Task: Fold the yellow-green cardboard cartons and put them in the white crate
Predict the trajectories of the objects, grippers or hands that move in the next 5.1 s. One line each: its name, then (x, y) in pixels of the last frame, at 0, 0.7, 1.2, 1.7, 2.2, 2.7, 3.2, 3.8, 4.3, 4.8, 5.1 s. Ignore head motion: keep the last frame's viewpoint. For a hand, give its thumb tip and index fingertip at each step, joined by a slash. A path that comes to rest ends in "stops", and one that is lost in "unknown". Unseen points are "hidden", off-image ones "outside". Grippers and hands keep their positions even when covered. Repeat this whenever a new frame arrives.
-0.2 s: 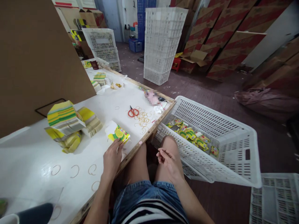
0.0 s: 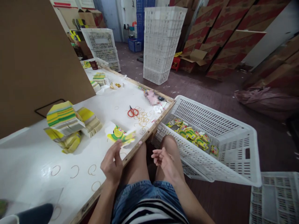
yellow-green cardboard carton: (126, 139) (145, 156) (147, 156) (150, 154) (152, 163) (157, 164) (156, 163) (157, 166) (195, 128) hidden hidden
yellow-green cardboard carton: hidden (119, 134) (119, 134) (119, 134) (119, 134) (119, 134) (119, 134) (119, 134) (119, 134) (119, 134) (153, 150)
left hand: (121, 150)/(125, 144) (140, 156)/(144, 145) (146, 158)/(149, 151) (148, 157)/(140, 144) (151, 167)/(148, 150) (155, 165)/(149, 148) (154, 161)/(154, 149) (157, 163)/(156, 150) (127, 143)/(124, 135) (123, 142)/(123, 140) (142, 157)/(146, 155)
right hand: (163, 149)/(154, 152) (154, 156)/(152, 153) (152, 158)/(151, 156) (154, 158)/(157, 148) (156, 161)/(156, 147) (160, 153)/(158, 147) (157, 158)/(156, 149) (160, 153)/(157, 151) (167, 147)/(167, 145) (158, 152)/(155, 153) (161, 149)/(154, 151)

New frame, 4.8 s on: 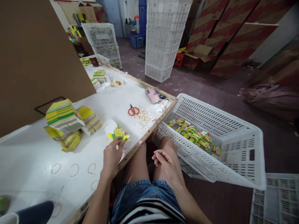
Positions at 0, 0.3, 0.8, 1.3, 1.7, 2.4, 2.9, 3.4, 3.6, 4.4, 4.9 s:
yellow-green cardboard carton: (118, 133) (152, 151) (149, 156) (149, 154) (154, 154) (158, 171) (157, 168) (154, 164) (155, 165) (202, 135) hidden
left hand: (122, 141)/(123, 140) (141, 159)/(145, 156) (145, 159)/(153, 150) (148, 154)/(151, 149) (150, 158)/(146, 143) (156, 173)/(152, 159) (154, 167)/(153, 150) (153, 164)/(153, 150) (154, 164)/(152, 149) (133, 149)/(130, 138) (123, 146)/(122, 139)
right hand: (157, 153)/(155, 154) (161, 151)/(153, 152) (156, 156)/(156, 155) (154, 158)/(154, 160) (155, 156)/(159, 144) (162, 154)/(161, 163) (164, 154)/(158, 152) (156, 158)/(157, 149) (156, 158)/(156, 148) (167, 149)/(167, 146) (159, 152)/(157, 152)

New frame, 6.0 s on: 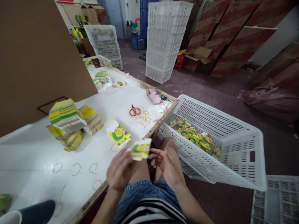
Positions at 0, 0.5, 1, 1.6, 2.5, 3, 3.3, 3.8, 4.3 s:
yellow-green cardboard carton: (141, 150) (148, 156) (151, 156) (153, 153) (158, 168) (155, 164) (158, 166) (203, 124) hidden
left hand: (129, 160)/(132, 157) (141, 158)/(144, 145) (147, 157)/(152, 148) unknown
right hand: (161, 151)/(152, 152) (155, 156)/(152, 156) (156, 159)/(155, 157) (156, 157)/(158, 148) (163, 154)/(158, 150) (156, 158)/(156, 150) (159, 155)/(156, 150) (172, 145)/(171, 141) (160, 150)/(157, 150)

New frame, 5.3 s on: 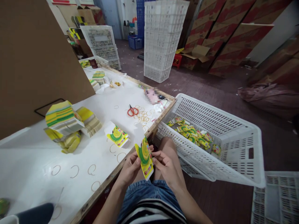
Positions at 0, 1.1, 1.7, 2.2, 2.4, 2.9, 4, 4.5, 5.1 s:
yellow-green cardboard carton: (145, 156) (151, 158) (154, 170) (154, 166) (152, 165) (151, 167) hidden hidden hidden
yellow-green cardboard carton: (117, 135) (117, 135) (117, 135) (117, 135) (117, 135) (117, 135) (103, 132) (105, 128) (122, 136)
left hand: (141, 160)/(150, 149) (148, 162)/(145, 142) (152, 174)/(150, 159) (152, 167)/(151, 151) (150, 166)/(150, 150) (150, 165)/(148, 150) (125, 144)/(124, 138) (99, 138)/(102, 131) (116, 150)/(123, 145)
right hand: (152, 158)/(150, 156) (155, 160)/(156, 144) (156, 158)/(155, 163) (162, 156)/(154, 153) (155, 159)/(153, 150) (154, 157)/(152, 152) (162, 146)/(161, 144) (156, 150)/(155, 149) (150, 152)/(148, 152)

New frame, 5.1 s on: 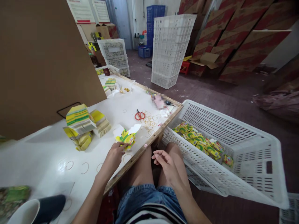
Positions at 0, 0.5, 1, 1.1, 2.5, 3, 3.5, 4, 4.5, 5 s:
yellow-green cardboard carton: (129, 137) (130, 139) (136, 141) (143, 147) (157, 158) (159, 170) (155, 168) (158, 169) (182, 129) hidden
yellow-green cardboard carton: (131, 137) (131, 137) (131, 137) (131, 137) (131, 137) (131, 137) (131, 137) (131, 137) (133, 137) (149, 146)
left hand: (123, 150)/(130, 146) (127, 145)/(122, 142) (127, 150)/(126, 154) (139, 159)/(137, 164) unknown
right hand: (155, 154)/(154, 154) (142, 156)/(141, 155) (148, 154)/(148, 143) (147, 156)/(149, 141) (162, 154)/(164, 145) (163, 156)/(161, 159) (158, 162)/(157, 153) (162, 156)/(158, 154) (184, 146)/(187, 142) (158, 154)/(160, 144)

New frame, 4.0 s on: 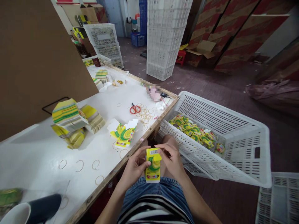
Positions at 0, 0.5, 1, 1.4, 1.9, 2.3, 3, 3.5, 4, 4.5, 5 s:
yellow-green cardboard carton: (153, 165) (178, 123) hidden hidden hidden hidden hidden hidden hidden hidden hidden
yellow-green cardboard carton: (126, 134) (127, 134) (144, 143) (146, 149) (149, 164) (148, 155) (148, 155) (150, 163) (152, 169) (152, 165) (151, 165)
left hand: (153, 162)/(151, 147) (132, 144)/(126, 137) (134, 151)/(134, 148) (142, 158)/(144, 157) (149, 166)/(157, 167) (148, 159)/(151, 156) (147, 156)/(145, 151) (146, 161)/(146, 148) (149, 166)/(148, 158) (150, 163)/(151, 150) (150, 161)/(150, 147)
right hand: (158, 151)/(154, 148) (180, 139)/(182, 135) (154, 149)/(156, 138) (149, 155)/(152, 139) (150, 156)/(152, 150) (152, 153)/(152, 149) (151, 154)/(151, 157) (155, 152)/(151, 151) (157, 152)/(157, 163) (161, 151)/(153, 151) (153, 156)/(151, 149)

